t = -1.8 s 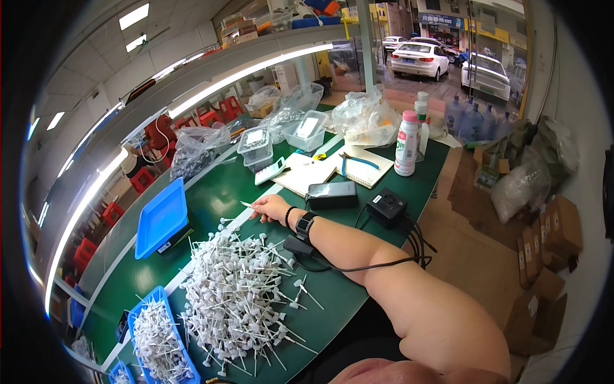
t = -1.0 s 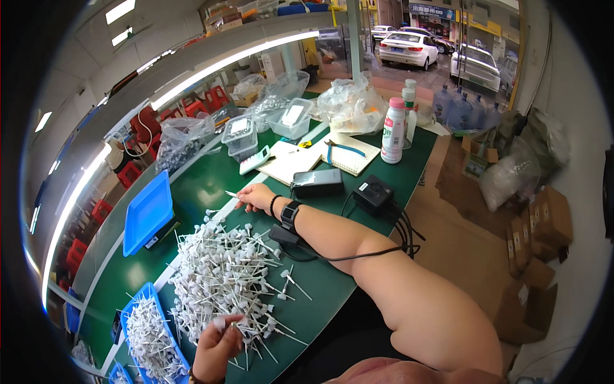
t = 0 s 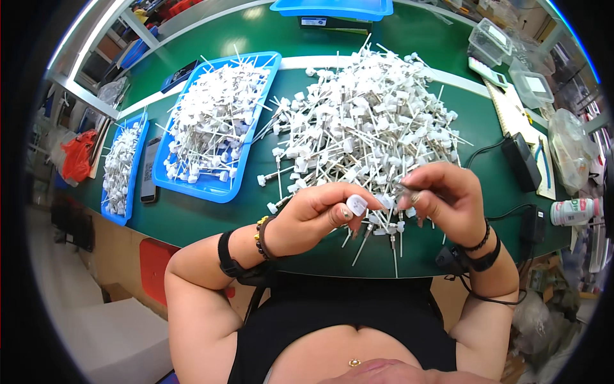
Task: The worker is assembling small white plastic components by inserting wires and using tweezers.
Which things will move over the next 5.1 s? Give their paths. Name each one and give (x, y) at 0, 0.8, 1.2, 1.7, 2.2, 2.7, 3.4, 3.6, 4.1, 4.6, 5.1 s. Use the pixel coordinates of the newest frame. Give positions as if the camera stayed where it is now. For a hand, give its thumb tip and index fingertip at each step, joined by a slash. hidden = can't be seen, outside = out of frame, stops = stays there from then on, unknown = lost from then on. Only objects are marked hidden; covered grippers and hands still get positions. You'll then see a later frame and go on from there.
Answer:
metal tweezers: (407, 192) (441, 190) (434, 209) (437, 210) (434, 218) (442, 202) (414, 151) (411, 150) (465, 116) (462, 106) (443, 115)
white plastic component with wire stem: (357, 204) (365, 212) (365, 210) (370, 214) (370, 212) (365, 209) (359, 195) (362, 201) (347, 186) (331, 172) (266, 118)
left hand: (353, 208)/(374, 204) (358, 220)/(369, 205) (358, 216)/(369, 198) (361, 224)/(373, 202) (359, 218)/(372, 198) (359, 218)/(365, 201) (355, 199)/(365, 200) (356, 203)/(367, 201) (342, 188)/(352, 191) (324, 172)/(338, 178) (254, 120)/(277, 120)
right hand: (418, 197)/(408, 176) (448, 209)/(428, 188) (417, 236)/(419, 208) (413, 223)/(424, 206) (403, 226)/(414, 210) (415, 216)/(425, 193) (419, 192)/(411, 145) (436, 174)/(418, 132) (474, 115)/(454, 111) (464, 111)/(450, 95) (440, 121)/(430, 105)

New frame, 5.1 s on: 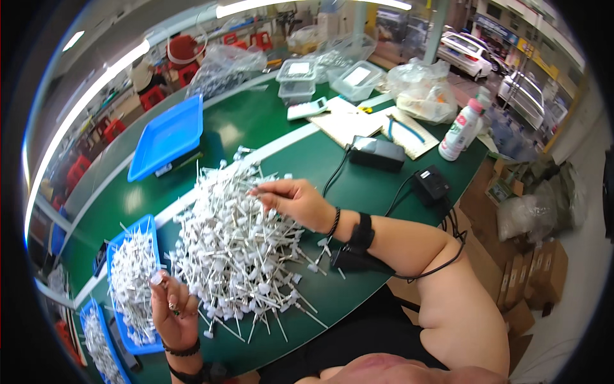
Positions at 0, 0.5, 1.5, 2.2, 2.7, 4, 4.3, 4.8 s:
metal tweezers: (264, 193) (263, 197) (261, 202) (262, 204) (260, 206) (261, 209) stops
white plastic component with wire stem: (156, 278) (158, 262) (154, 265) (136, 266) (155, 265) (169, 269) stops
left hand: (151, 283)/(163, 276) (152, 267)/(163, 259) (147, 269)/(160, 260) (131, 271)/(140, 259) (148, 269)/(161, 262) (160, 269)/(174, 268) (159, 268)/(173, 268) (162, 273)/(176, 273)
right hand: (262, 200)/(251, 193) (256, 207)/(248, 200) (256, 213)/(248, 205) (257, 216)/(249, 207) (256, 220)/(249, 210) (256, 223)/(250, 211) stops

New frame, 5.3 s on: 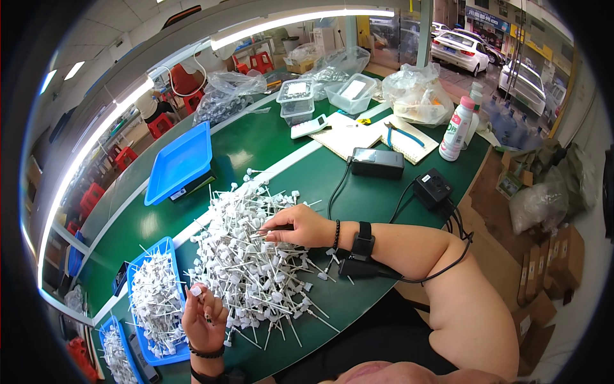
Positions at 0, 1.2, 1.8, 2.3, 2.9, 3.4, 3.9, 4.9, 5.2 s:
metal tweezers: (273, 228) (275, 230) (276, 229) (274, 231) (283, 225) (254, 164) (236, 129) (267, 303) (271, 307)
white plastic component with wire stem: (196, 291) (200, 291) (202, 295) (199, 294) (207, 290) (211, 290) (212, 296) (257, 314) (258, 314)
left hand: (186, 290)/(201, 289) (190, 290)/(205, 290) (191, 293)/(207, 292) (189, 293)/(204, 290) (198, 294)/(215, 288) (202, 295)/(219, 288) (202, 297)/(219, 294) (259, 319)/(257, 311) (259, 319)/(258, 309)
right hand: (270, 240)/(264, 231) (271, 242)/(265, 232) (272, 242)/(266, 233) (273, 243)/(266, 233) (280, 231)/(272, 227) (247, 158)/(242, 159) (243, 134)/(230, 132) (275, 301)/(266, 296) (278, 304)/(271, 301)

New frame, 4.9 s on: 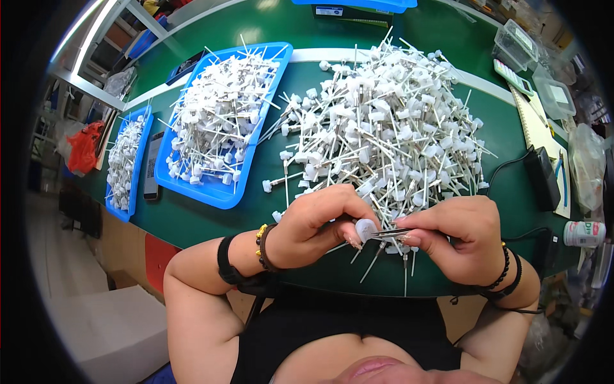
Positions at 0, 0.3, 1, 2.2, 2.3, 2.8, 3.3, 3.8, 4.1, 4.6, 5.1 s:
metal tweezers: (397, 231) (394, 238) (390, 234) (392, 228) (392, 228) (402, 233) (398, 233) (393, 234) (392, 234) (396, 235) (427, 208)
white plastic component with wire stem: (366, 229) (366, 230) (367, 225) (367, 222) (368, 221) (370, 230) (373, 234) (367, 231) (365, 230) (369, 232) (358, 201)
left hand: (362, 238)/(368, 225) (364, 238)/(370, 224) (360, 229)/(371, 225) (359, 221)/(376, 231) (359, 218)/(375, 231) (363, 228)/(374, 241) (368, 231)/(375, 244) (358, 229)/(374, 241) (357, 227)/(371, 242) (360, 230)/(374, 241) (359, 215)/(356, 199)

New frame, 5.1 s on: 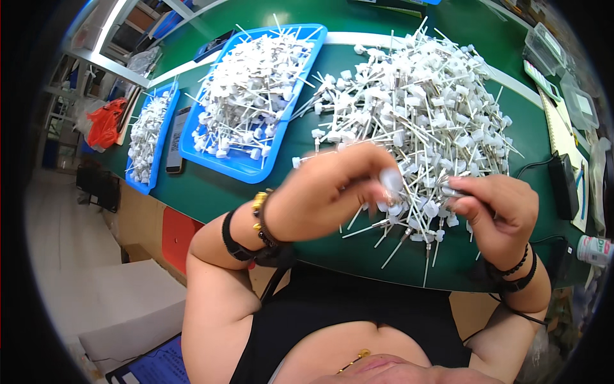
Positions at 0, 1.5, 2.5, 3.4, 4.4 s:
metal tweezers: (457, 194) (551, 26) (538, 17) (527, 14) outside
white plastic component with wire stem: hidden (337, 125) (350, 118) (362, 144) (382, 143)
left hand: (390, 194)/(388, 179) (336, 130)/(344, 121) (350, 139)/(368, 106) (365, 160)/(375, 148) (381, 155)/(394, 153)
right hand: (455, 199)/(456, 181) (550, 30)/(541, 25) (532, 21)/(538, 20) (521, 20)/(523, 14) (500, 8)/(493, 9)

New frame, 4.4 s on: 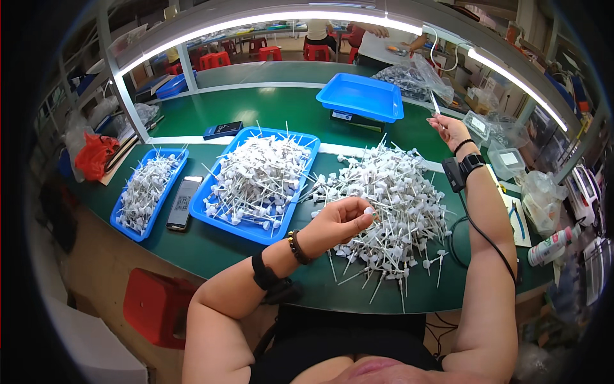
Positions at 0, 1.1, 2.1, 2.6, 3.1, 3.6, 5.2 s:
metal tweezers: (436, 106) (434, 101) (416, 96) (405, 101) (394, 90) (397, 95) (414, 100)
white plastic component with wire stem: (369, 211) (381, 214) (375, 217) (368, 226) (363, 224) (367, 236) (366, 238)
left hand: (371, 216)/(375, 218) (385, 221)/(379, 224) (376, 225)/(376, 225) (370, 232)/(372, 231) (366, 226)/(366, 229) (369, 239)/(367, 239) (369, 244)/(369, 239)
right hand: (438, 115)/(433, 117) (434, 104)/(430, 108) (421, 92)/(418, 100) (412, 95)/(408, 103) (396, 96)/(391, 101) (399, 99)/(393, 104) (420, 100)/(412, 107)

